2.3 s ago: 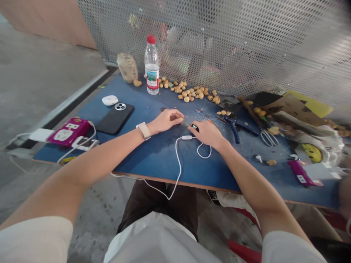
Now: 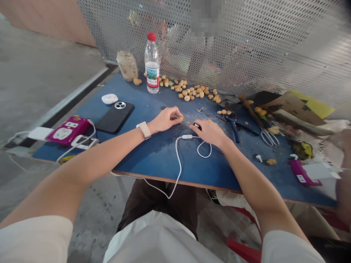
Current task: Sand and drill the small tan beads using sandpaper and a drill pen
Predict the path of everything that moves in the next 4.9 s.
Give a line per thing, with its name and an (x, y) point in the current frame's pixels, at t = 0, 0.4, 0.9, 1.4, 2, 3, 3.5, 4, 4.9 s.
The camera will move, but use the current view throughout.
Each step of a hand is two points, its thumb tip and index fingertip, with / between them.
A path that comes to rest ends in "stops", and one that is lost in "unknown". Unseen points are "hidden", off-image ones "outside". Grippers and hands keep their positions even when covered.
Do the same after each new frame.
right hand: (191, 125)/(193, 131) (191, 126)/(194, 131) (189, 128)/(195, 132) (185, 134)/(197, 132) (183, 136)/(197, 132) (186, 131)/(195, 132) (185, 134)/(197, 131) stops

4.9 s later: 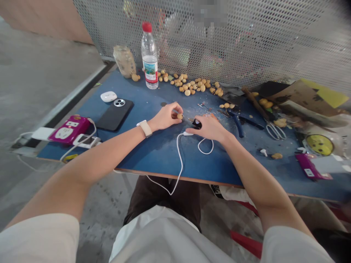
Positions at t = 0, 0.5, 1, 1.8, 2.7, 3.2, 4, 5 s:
black drill pen with white cord: (196, 123) (196, 123) (197, 124) (197, 124) (200, 120) (219, 109) (220, 112) (219, 108)
brown-backed sandpaper piece: hidden hidden hidden hidden hidden hidden (238, 100) (195, 125)
left hand: (180, 122)/(179, 114) (180, 122)/(179, 115) (180, 122)/(179, 115) (181, 123)/(179, 115) (181, 120)/(179, 114) (182, 115)/(181, 114) (181, 119)/(180, 113) (180, 119)/(179, 112)
right hand: (186, 130)/(198, 127) (186, 130)/(198, 127) (186, 130)/(198, 127) (185, 130)/(197, 127) (189, 125)/(199, 124) (217, 112)/(217, 103) (230, 103)/(230, 100) (212, 111)/(214, 106)

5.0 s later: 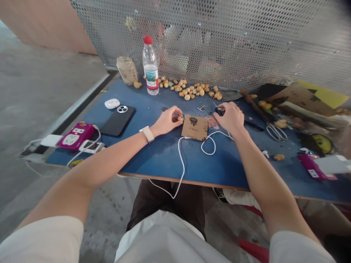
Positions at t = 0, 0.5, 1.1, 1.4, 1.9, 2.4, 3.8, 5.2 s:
black drill pen with white cord: (219, 111) (216, 108) (200, 122) (198, 126) (198, 125) (199, 125) (216, 115) (218, 110)
left hand: (181, 122)/(180, 116) (181, 122)/(181, 117) (184, 122)/(187, 115) (189, 124)/(186, 127) (188, 123)/(187, 126) (188, 123)/(188, 126) (179, 124)/(184, 118) (177, 123)/(181, 120)
right hand: (212, 114)/(214, 109) (213, 112)/(212, 105) (194, 123)/(191, 119) (190, 126)/(187, 123) (193, 126)/(190, 125) (192, 126)/(193, 127) (213, 102)/(217, 104) (213, 112)/(211, 108)

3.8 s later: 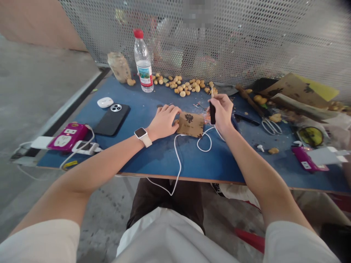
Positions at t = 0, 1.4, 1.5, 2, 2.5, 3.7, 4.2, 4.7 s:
brown-backed sandpaper piece: (191, 124) (191, 124) (191, 124) (191, 124) (191, 124) (194, 114) (194, 115) (196, 109)
right hand: (208, 98)/(213, 100) (209, 108)/(207, 104) (198, 114)/(197, 111) (204, 112)/(206, 108) (213, 111)/(216, 104) (191, 122)/(188, 107) (191, 120)/(189, 106) (195, 116)/(195, 95)

